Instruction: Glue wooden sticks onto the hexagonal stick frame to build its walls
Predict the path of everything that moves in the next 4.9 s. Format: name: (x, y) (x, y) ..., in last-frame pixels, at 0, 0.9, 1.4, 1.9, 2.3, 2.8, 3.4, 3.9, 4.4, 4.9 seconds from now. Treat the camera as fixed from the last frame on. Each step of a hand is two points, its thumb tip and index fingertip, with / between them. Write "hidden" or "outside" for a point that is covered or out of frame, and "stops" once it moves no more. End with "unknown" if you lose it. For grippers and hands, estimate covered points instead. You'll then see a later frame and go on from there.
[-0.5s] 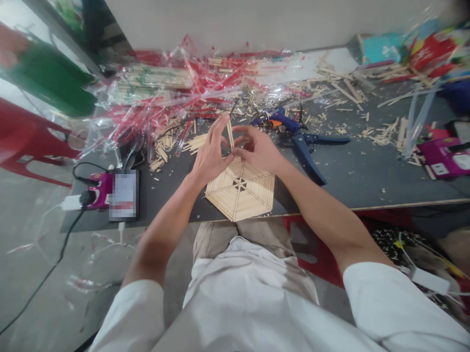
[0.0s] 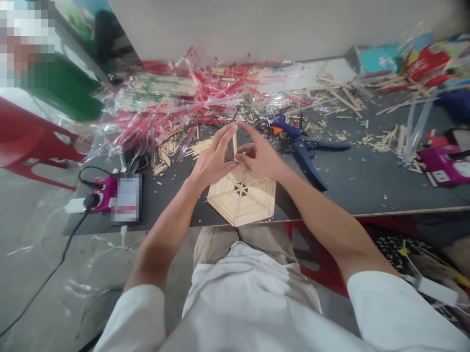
glued wooden stick strip: (235, 143) (236, 145) (239, 146) (245, 152) (243, 148) (236, 142) (215, 128) (211, 132) (218, 142) (217, 151)
left hand: (240, 162)/(237, 126) (246, 166)/(236, 124) (247, 168)/(239, 127) (250, 172)/(242, 129) (251, 170)/(235, 121) (245, 164)/(227, 119) (218, 138)/(202, 110) (222, 139)/(203, 111) (230, 143)/(226, 136) (230, 153)/(226, 155)
right hand: (235, 157)/(236, 123) (233, 150)/(240, 156) (236, 144)/(240, 150) (247, 132)/(243, 134) (266, 120)/(256, 123) (263, 118)/(262, 122) (276, 113)/(266, 123) (256, 124)/(256, 127) (255, 129)/(255, 138) (248, 138)/(252, 133)

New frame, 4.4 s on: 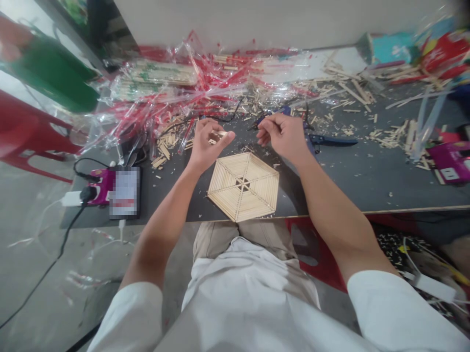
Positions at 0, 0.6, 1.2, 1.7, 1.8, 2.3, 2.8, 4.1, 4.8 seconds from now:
glued wooden stick strip: (220, 134) (218, 144) (217, 155) (217, 155) (217, 155) hidden hidden hidden hidden
thin wooden stick: hidden hidden hidden hidden (198, 124) (228, 136) (236, 131) (232, 135) (231, 132)
blue hot glue gun with orange trigger: (282, 114) (282, 114) (282, 114) (282, 114) (282, 114) (282, 114) (282, 114) (284, 118) (290, 97)
left hand: (232, 135)/(227, 128) (232, 146)/(227, 148) (211, 143)/(208, 144) (207, 142)/(209, 145) (203, 141)/(208, 139) (230, 132)/(223, 121) (244, 152)/(229, 107) (242, 153)/(224, 106) (241, 151)/(222, 107)
right hand: (259, 120)/(258, 130) (251, 130)/(255, 125) (256, 124)/(256, 117) (256, 126)/(257, 124) (255, 129)/(253, 125) (232, 147)/(235, 152) (236, 143)/(241, 154) (271, 123)/(291, 115) (277, 115)/(293, 104)

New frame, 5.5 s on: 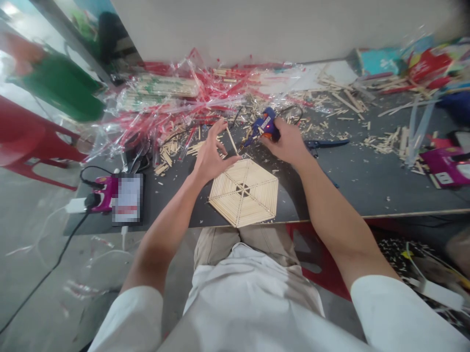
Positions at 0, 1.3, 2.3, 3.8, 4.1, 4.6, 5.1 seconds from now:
thin wooden stick: (232, 141) (236, 142) (239, 143) (238, 144) (211, 126) (206, 124) (201, 123)
blue hot glue gun with orange trigger: (264, 123) (266, 121) (269, 118) (274, 115) (281, 124) stops
left hand: (241, 158)/(222, 117) (243, 163)/(227, 118) (245, 165)/(233, 121) (244, 163)/(227, 117) (224, 142)/(192, 105) (220, 135)/(183, 104) (218, 134)/(181, 104)
right hand: (261, 139)/(265, 132) (264, 137)/(266, 128) (263, 131)/(268, 124) (265, 129)/(274, 122) (268, 131)/(281, 113) (224, 159)/(219, 161) (219, 156)/(216, 159)

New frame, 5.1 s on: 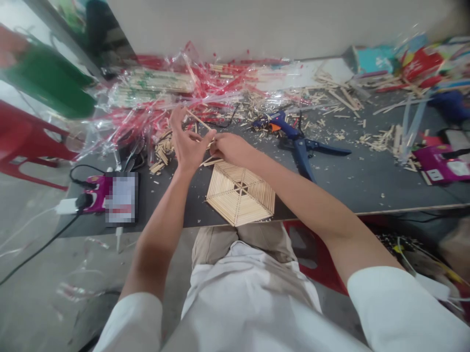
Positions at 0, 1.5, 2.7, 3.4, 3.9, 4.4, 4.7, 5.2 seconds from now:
thin wooden stick: (198, 120) (231, 139) (235, 142) (237, 144) (237, 144) (240, 141) (238, 143) (237, 146)
thin wooden stick: (211, 157) (238, 139) (237, 142) (238, 144) (238, 144) (242, 141) (240, 143) (239, 146)
left hand: (215, 131)/(177, 100) (237, 159)/(228, 119) (244, 162)/(231, 119) (244, 168)/(232, 119) (245, 168)/(232, 118) (245, 168)/(233, 118) stops
right hand: (217, 154)/(214, 157) (236, 144)/(232, 121) (238, 140)/(231, 122) (233, 143)/(235, 128) (233, 145)/(236, 128) (240, 138)/(239, 126) (239, 141)/(240, 132) (236, 144)/(238, 134)

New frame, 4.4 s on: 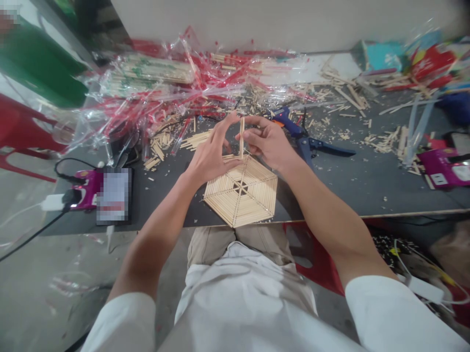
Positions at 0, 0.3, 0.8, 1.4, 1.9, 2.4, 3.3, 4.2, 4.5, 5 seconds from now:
thin wooden stick: (241, 138) (239, 140) (237, 143) (236, 139) (237, 139) (239, 140) (236, 135) (242, 147) (244, 148) (239, 139)
thin wooden stick: (243, 138) (241, 140) (239, 143) (238, 139) (239, 139) (240, 140) (237, 135) (244, 147) (245, 149) (241, 140)
left hand: (245, 167)/(234, 112) (246, 169)/(237, 113) (248, 169)/(237, 110) (246, 162)/(231, 105) (246, 162)/(226, 104) (247, 165)/(230, 104) (244, 165)/(226, 102) (247, 174)/(238, 113) (246, 176)/(239, 113) (238, 168)/(228, 106)
right hand: (241, 134)/(240, 121) (239, 138)/(240, 127) (236, 140)/(238, 129) (237, 142)/(236, 135) (238, 142)/(237, 134) (239, 143)/(238, 134) (236, 155)/(234, 144) (238, 135)/(243, 134) (253, 116)/(247, 125) (244, 129)/(246, 126)

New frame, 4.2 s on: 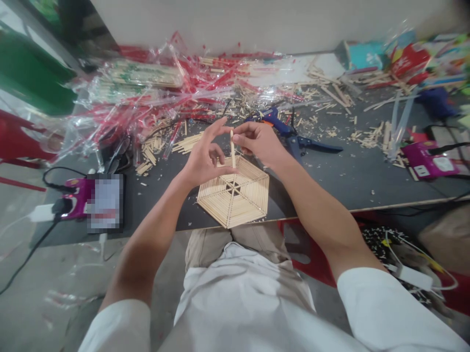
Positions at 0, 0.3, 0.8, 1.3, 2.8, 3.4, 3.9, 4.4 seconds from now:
thin wooden stick: (232, 149) (233, 150) (228, 142) (229, 143) (223, 138) (213, 130) (216, 133) (218, 134)
thin wooden stick: (234, 149) (235, 150) (230, 142) (231, 143) (225, 138) (215, 129) (218, 133) (220, 134)
left hand: (237, 176)/(226, 117) (237, 177)/(227, 117) (229, 170)/(215, 109) (233, 170)/(218, 111) (230, 161)/(216, 113) (216, 143)/(208, 110) (222, 158)/(208, 110) (220, 157)/(211, 111)
right hand: (227, 138)/(233, 136) (240, 119)/(236, 127) (233, 131)/(235, 128) (225, 137)/(229, 128) (228, 138)/(234, 142) (251, 120)/(248, 123) (266, 117)/(266, 110) (262, 130)/(273, 117)

